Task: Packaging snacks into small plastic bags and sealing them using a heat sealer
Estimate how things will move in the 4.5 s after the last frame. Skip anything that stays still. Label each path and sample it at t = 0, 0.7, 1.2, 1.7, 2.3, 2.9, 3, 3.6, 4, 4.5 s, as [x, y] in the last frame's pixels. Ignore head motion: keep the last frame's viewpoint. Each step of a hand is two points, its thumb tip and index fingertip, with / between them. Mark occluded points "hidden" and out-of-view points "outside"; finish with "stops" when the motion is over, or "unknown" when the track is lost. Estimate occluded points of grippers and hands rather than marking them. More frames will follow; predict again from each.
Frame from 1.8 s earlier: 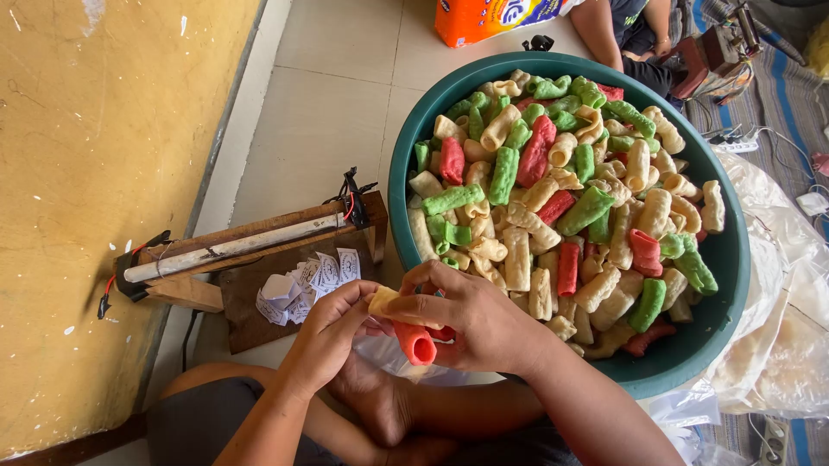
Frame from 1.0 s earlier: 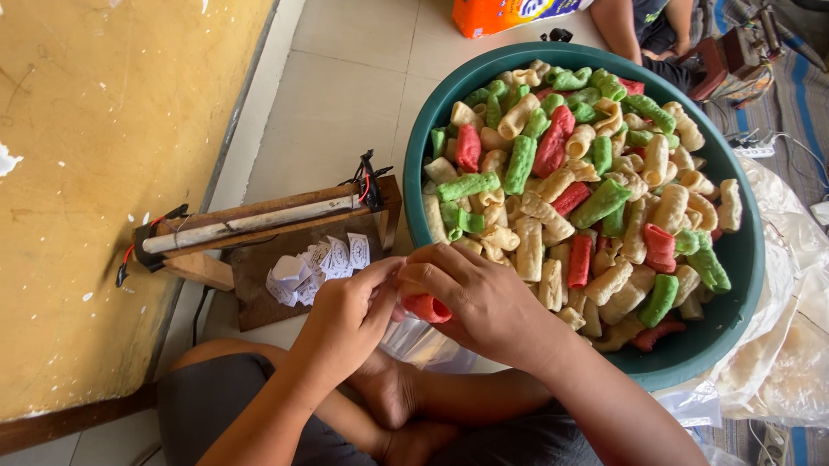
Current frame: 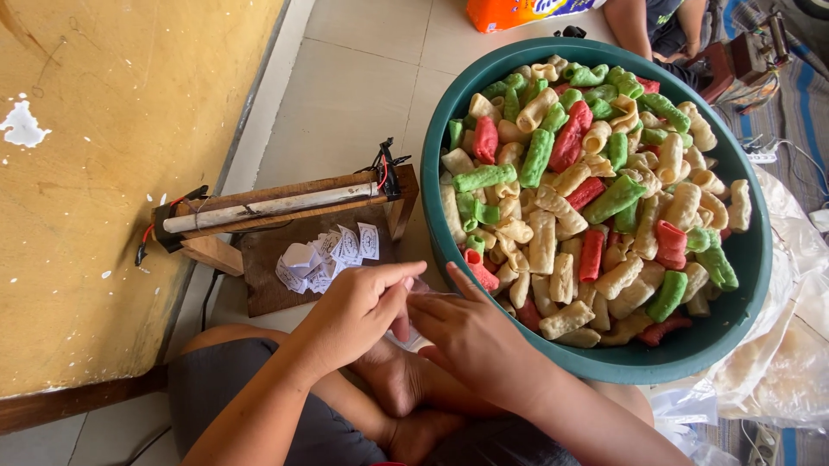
small clear plastic bag: [409, 321] [418, 278] [406, 284] [419, 296] [411, 309] [404, 334] [403, 337] [319, 318] [309, 299] [303, 305]
bunch of red and beige tube snacks: [413, 284] [403, 293] [400, 312] [398, 310] [390, 322] [383, 344] [382, 340] [298, 337] [300, 326] [299, 334]
beige tube snack: [570, 179] [570, 179] [570, 179] [457, 275] [420, 320] [420, 346] [413, 350] [314, 330] [306, 312] [296, 318]
left hand: [405, 286]/[430, 267] [403, 322]/[401, 267] [403, 323]/[413, 295] [405, 343]/[410, 293] [403, 359]/[408, 293] [390, 386]/[390, 358] [387, 378]/[396, 314] [316, 366]/[325, 338] [307, 357]/[326, 309] [311, 355]/[315, 312]
right hand: [426, 356]/[409, 325] [513, 233]/[512, 232] [577, 232]/[585, 218] [481, 271]/[466, 262] [447, 366]/[433, 317] [438, 378]/[434, 341] [425, 393]/[419, 343] [380, 265]/[370, 256] [380, 249]/[374, 248] [384, 266]/[395, 248]

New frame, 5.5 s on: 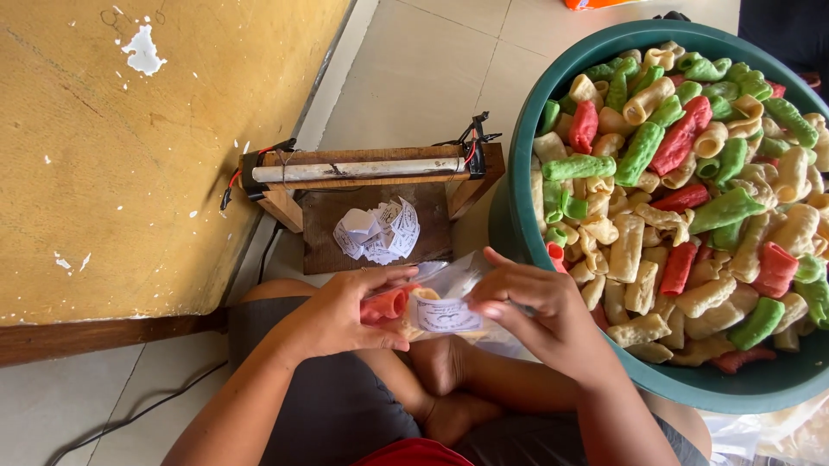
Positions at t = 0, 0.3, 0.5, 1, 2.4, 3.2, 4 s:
small clear plastic bag: [443, 300] [444, 298] [451, 291] [455, 296] [367, 307] [388, 263] [403, 231]
bunch of red and beige tube snacks: [394, 307] [406, 302] [411, 292] [426, 297] [357, 302] [378, 265] [385, 257]
beige tube snack: [425, 304] [445, 302] [440, 295] [467, 309] [370, 299] [387, 269] [407, 265]
white printed paper label: [447, 315] [437, 318] [438, 313] [446, 320] hidden hidden [407, 243]
left hand: [406, 353]/[418, 272] [424, 346]/[432, 279] [432, 338]/[437, 270] [442, 342]/[447, 278] [340, 317]/[344, 315] [346, 265]/[348, 265] [365, 193]/[364, 199]
right hand: [483, 310]/[467, 313] [464, 321]/[468, 318] [447, 315]/[455, 301] [471, 310]/[445, 311] [411, 320]/[403, 316] [435, 264]/[432, 260] [447, 180]/[450, 183]

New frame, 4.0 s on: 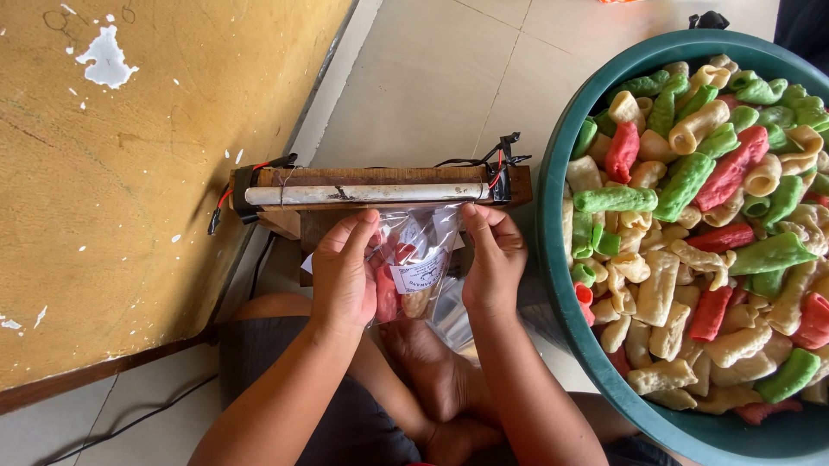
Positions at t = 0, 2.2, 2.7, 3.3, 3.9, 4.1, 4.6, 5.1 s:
small stack of white paper labels: [448, 232] [448, 232] [445, 229] [422, 227] [426, 243] stops
white paper label: [308, 263] [308, 263] [308, 263] [319, 254] [384, 297] [419, 321] [446, 334] [445, 331]
left hand: [372, 214]/[371, 220] [6, 462]/[22, 422] [336, 293]/[323, 288] [348, 285]/[336, 263] [396, 304]/[405, 293] [408, 313]/[416, 320] [430, 322]/[440, 321] [434, 323]/[441, 325]
right hand: [466, 205]/[469, 209] [508, 331]/[493, 310] [446, 256]/[449, 240] [434, 239]/[445, 233] [443, 279]/[446, 278] [433, 354]/[427, 352] [454, 336]/[459, 327] [451, 326]/[454, 309]

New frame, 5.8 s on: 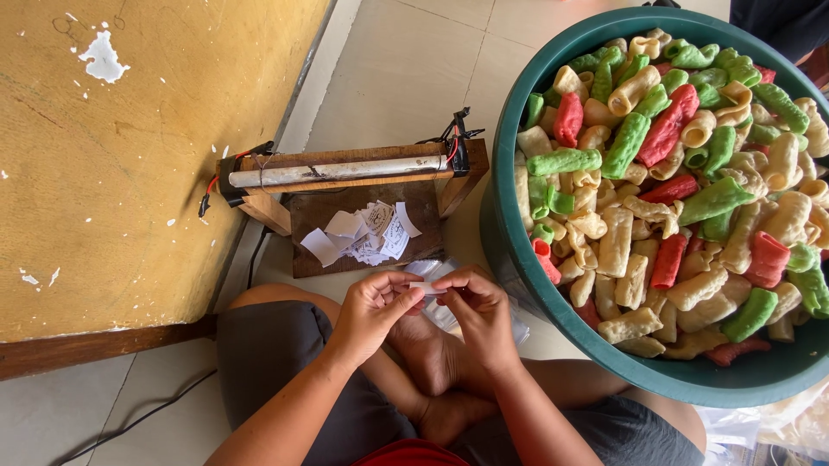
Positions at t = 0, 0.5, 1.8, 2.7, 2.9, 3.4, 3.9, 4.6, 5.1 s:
white paper label: [426, 287] [424, 284] [428, 312] [438, 248] hidden hidden hidden hidden hidden
small clear plastic bag: hidden hidden hidden hidden hidden hidden hidden [447, 293] [469, 362]
left hand: [422, 291]/[424, 280] [422, 289]/[423, 278] [413, 312]/[411, 283] [387, 277]/[368, 245] [341, 252]/[329, 233] [354, 255]/[350, 241] [360, 261]/[357, 246] [427, 327]/[433, 308] [445, 361]/[459, 342]
right hand: [439, 291]/[434, 285] [430, 292]/[430, 281] [425, 312]/[422, 297] [450, 251]/[448, 250] [457, 246]/[452, 247] [453, 251]/[447, 256] [463, 255]/[456, 243] [478, 282]/[485, 293] [495, 368]/[502, 339]

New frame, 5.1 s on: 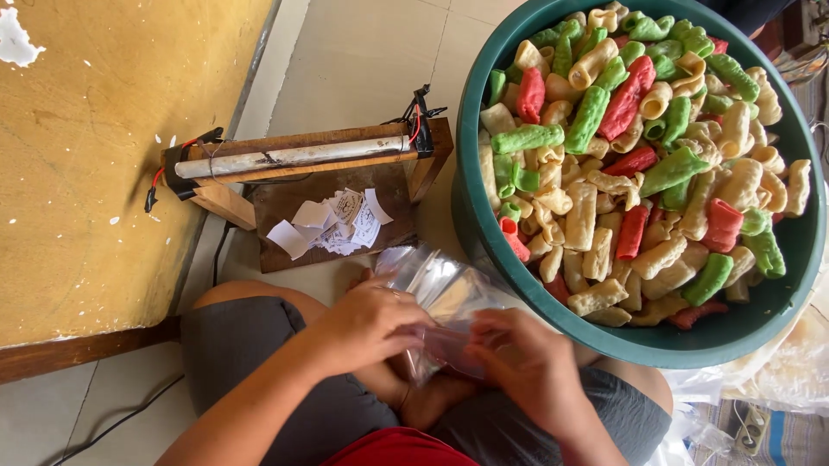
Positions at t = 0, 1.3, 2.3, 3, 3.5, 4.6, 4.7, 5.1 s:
small clear plastic bag: [443, 347] [461, 321] [417, 284] [452, 268] [450, 258] [453, 298] [460, 296] [440, 286]
bunch of beige and red tube snacks: hidden hidden hidden [684, 200] [628, 239] [456, 256] [453, 266] [439, 269]
left hand: [419, 348]/[433, 328] [430, 326]/[425, 321] [383, 265]/[396, 270] [420, 271]/[438, 275] [457, 242]/[461, 242] [431, 245]/[448, 238] [436, 245]/[450, 234] [441, 260]/[462, 249]
right hand: [469, 351]/[474, 322] [418, 350]/[447, 325] [666, 217]/[757, 157] [661, 221]/[679, 177] [633, 284]/[639, 200] [459, 290]/[470, 244] [459, 289]/[458, 248] [422, 332]/[431, 311]

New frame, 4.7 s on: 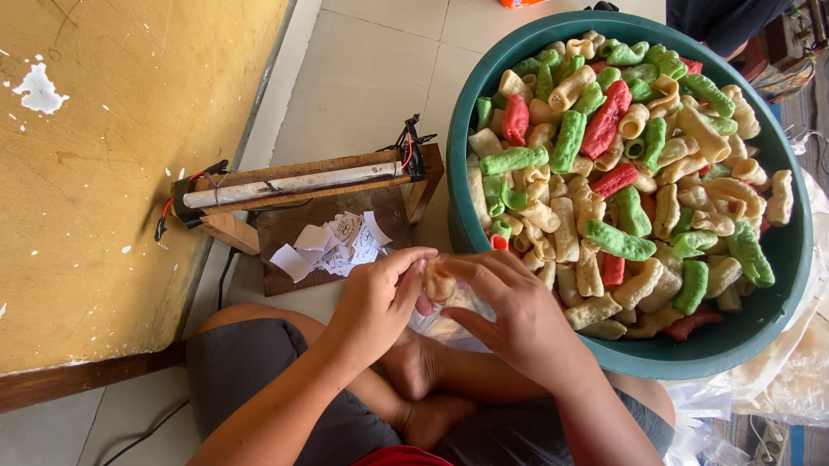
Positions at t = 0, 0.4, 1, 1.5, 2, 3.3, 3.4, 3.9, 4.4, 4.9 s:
small clear plastic bag: [447, 313] [430, 304] [433, 272] [411, 272] [430, 280] [236, 332] [225, 332] [305, 297] [376, 326] [392, 321]
bunch of beige and red tube snacks: [439, 285] [428, 288] [416, 292] [401, 301] [406, 303] [239, 353] [233, 351] [305, 323] [350, 352] [359, 343]
green tube snack: [505, 197] [505, 197] [505, 197] [513, 201] [522, 208] [249, 328] [238, 327] [310, 288] [391, 347] [400, 325]
white printed paper label: [291, 263] [291, 263] [291, 263] [291, 263] [291, 263] [291, 263] [291, 263] [366, 242] [384, 325] [399, 335]
left hand: [423, 265]/[437, 254] [428, 279]/[449, 267] [425, 317]/[421, 270] [419, 310]/[414, 287] [430, 329]/[415, 274] [280, 367]/[251, 317] [271, 366]/[238, 317] [314, 349]/[310, 287] [355, 385]/[370, 324] [372, 382]/[383, 298]
right hand: [445, 307]/[443, 267] [413, 350]/[422, 329] [496, 252]/[495, 240] [489, 216]/[491, 197] [513, 240]/[509, 214] [297, 274]/[289, 273] [296, 268]/[295, 279] [380, 247]/[377, 253] [408, 323]/[398, 312] [416, 342]/[420, 336]

